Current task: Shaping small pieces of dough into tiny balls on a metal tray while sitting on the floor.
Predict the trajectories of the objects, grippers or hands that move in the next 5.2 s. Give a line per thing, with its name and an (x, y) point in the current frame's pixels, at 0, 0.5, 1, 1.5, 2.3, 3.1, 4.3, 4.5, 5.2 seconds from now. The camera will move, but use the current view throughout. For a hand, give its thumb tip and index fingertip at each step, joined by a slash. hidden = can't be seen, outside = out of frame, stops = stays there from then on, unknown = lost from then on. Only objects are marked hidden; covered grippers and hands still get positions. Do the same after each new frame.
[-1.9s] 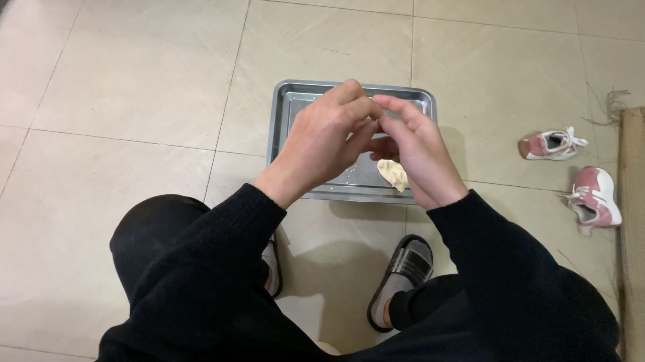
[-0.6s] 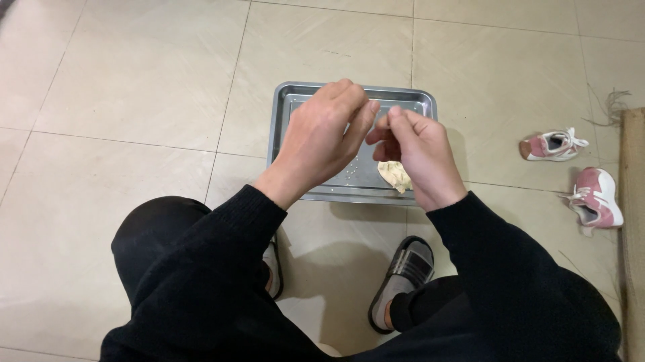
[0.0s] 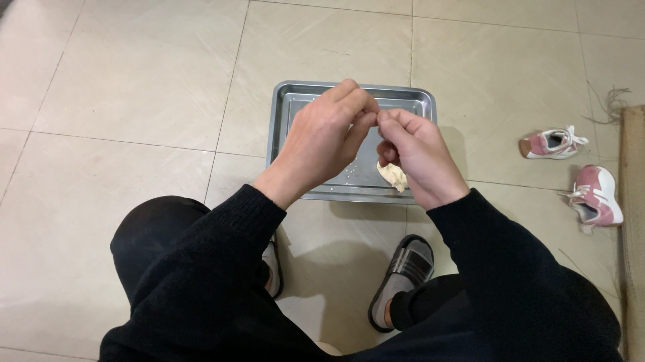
left hand: (370, 113)/(368, 117) (362, 105)/(362, 108) (368, 107)/(362, 118) (367, 102)/(359, 119) (368, 114)/(370, 118) (364, 107)/(363, 113) (368, 113)/(375, 107) (370, 114)/(377, 111) (359, 100)/(356, 113)
right hand: (382, 122)/(372, 130) (387, 121)/(385, 131) (391, 113)/(384, 124) (401, 108)/(394, 123) (383, 125)/(376, 124) (397, 109)/(391, 121) (387, 117)/(378, 119) (383, 122)/(374, 122) (395, 114)/(393, 133)

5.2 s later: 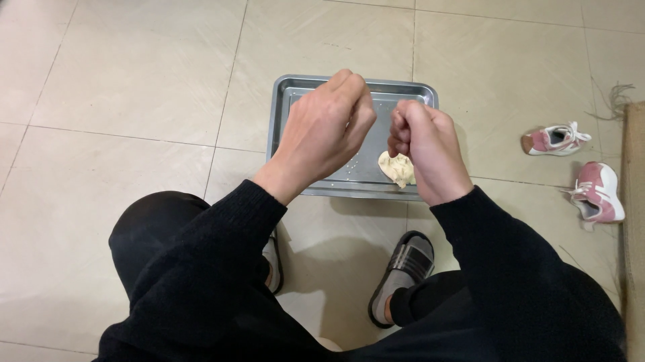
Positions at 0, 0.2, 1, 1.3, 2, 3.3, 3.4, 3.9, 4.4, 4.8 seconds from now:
tiny pale dough piece: hidden hidden hidden (379, 111) hidden hidden hidden hidden (388, 108) (401, 108)
left hand: (362, 96)/(358, 109) (367, 103)/(363, 110) (366, 97)/(378, 100) (373, 113)/(380, 108) (372, 104)/(363, 120) (371, 114)/(385, 98) (371, 113)/(377, 109) (369, 108)/(369, 116) (368, 105)/(366, 109) (376, 104)/(361, 116)
right hand: (397, 111)/(396, 129) (395, 104)/(390, 118) (396, 106)/(393, 115) (385, 118)/(376, 116) (409, 116)/(392, 97) (390, 110)/(385, 91) (388, 111)/(383, 93) (390, 113)/(379, 124) (398, 103)/(386, 114) (412, 91)/(393, 124)

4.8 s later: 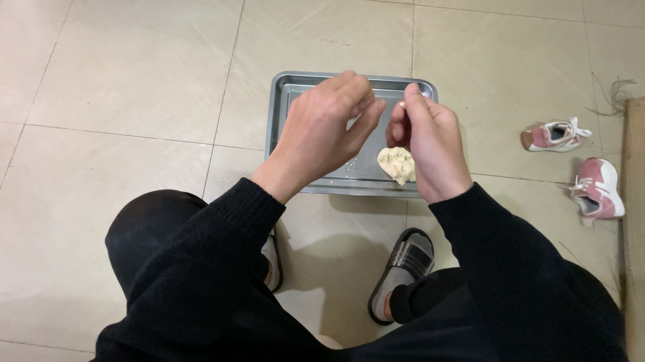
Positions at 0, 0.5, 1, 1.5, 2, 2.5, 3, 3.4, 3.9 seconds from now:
left hand: (376, 99)/(361, 112) (373, 96)/(363, 103) (377, 108)/(379, 107) (375, 107)/(371, 109) (375, 97)/(356, 113) (369, 99)/(370, 108) (369, 97)/(375, 81) (379, 104)/(378, 106) (365, 98)/(365, 100)
right hand: (413, 86)/(394, 119) (420, 85)/(413, 125) (393, 98)/(380, 117) (388, 106)/(380, 118) (408, 87)/(403, 124) (404, 94)/(389, 101) (412, 87)/(401, 115) (391, 103)/(381, 118) (396, 108)/(389, 123)

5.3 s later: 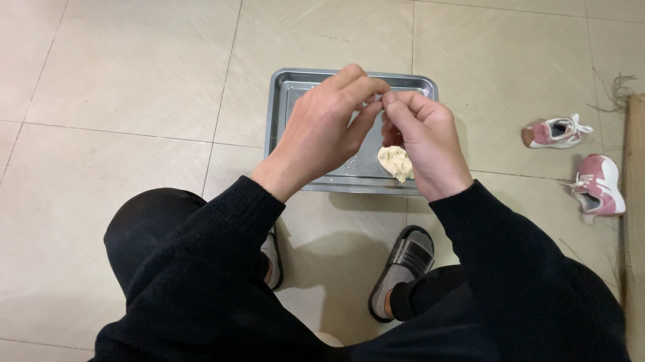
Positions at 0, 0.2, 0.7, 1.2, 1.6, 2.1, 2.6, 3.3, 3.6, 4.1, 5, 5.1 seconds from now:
left hand: (374, 104)/(381, 94) (373, 103)/(378, 102) (361, 96)/(360, 100) (373, 90)/(354, 113) (359, 92)/(370, 77) (371, 103)/(372, 109) (372, 98)/(361, 102) (349, 100)/(368, 83) (372, 105)/(378, 105) (358, 92)/(358, 92) (355, 90)/(363, 82) (362, 97)/(372, 88)
right hand: (391, 98)/(380, 114) (391, 98)/(384, 116) (402, 101)/(394, 114) (406, 92)/(393, 106) (415, 88)/(404, 108) (389, 107)/(381, 115) (406, 88)/(400, 124) (410, 93)/(401, 109) (388, 109)/(378, 116) (399, 108)/(388, 121) (406, 102)/(394, 107) (391, 102)/(386, 114)

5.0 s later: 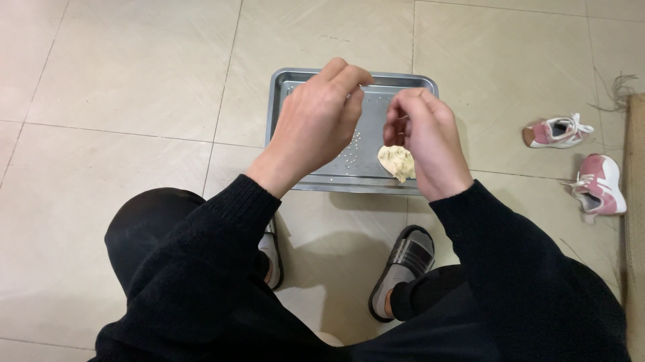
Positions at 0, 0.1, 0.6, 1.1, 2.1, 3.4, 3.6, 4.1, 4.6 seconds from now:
left hand: (355, 89)/(363, 82) (362, 96)/(372, 88) (367, 109)/(365, 111) (380, 88)/(345, 115) (372, 104)/(377, 95) (371, 100)/(371, 105) (369, 103)/(372, 106) (373, 84)/(354, 102) (371, 92)/(359, 99)
right hand: (406, 102)/(394, 107) (391, 101)/(386, 114) (384, 109)/(376, 122) (396, 98)/(390, 122) (391, 106)/(378, 116) (386, 104)/(378, 117) (388, 108)/(377, 115) (393, 105)/(372, 110) (402, 98)/(383, 102)

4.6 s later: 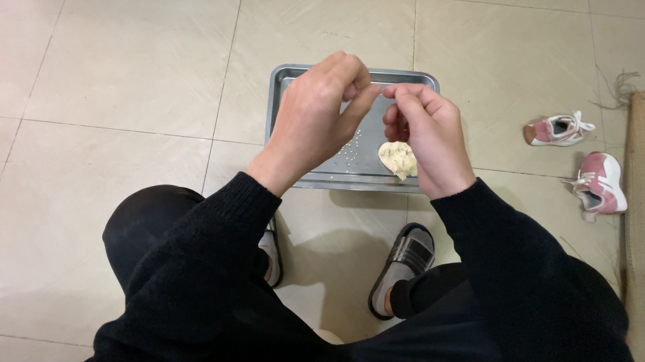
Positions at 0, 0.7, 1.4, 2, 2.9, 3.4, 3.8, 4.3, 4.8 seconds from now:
small ragged dough chunk: hidden hidden hidden hidden hidden hidden hidden (434, 94) (474, 92)
left hand: (372, 86)/(359, 92) (369, 94)/(361, 98) (349, 86)/(348, 87) (353, 94)/(350, 101) (369, 166)/(395, 144) (381, 169)/(395, 146) (383, 167)/(394, 146) (384, 167)/(396, 146) (383, 169)/(393, 154)
right hand: (404, 92)/(384, 96) (406, 92)/(388, 91) (405, 92)/(387, 94) (469, 72)/(453, 71) (401, 153)/(412, 158) (402, 153)/(404, 157) (402, 153)/(400, 158) (443, 95)/(434, 95) (478, 99)/(476, 78)

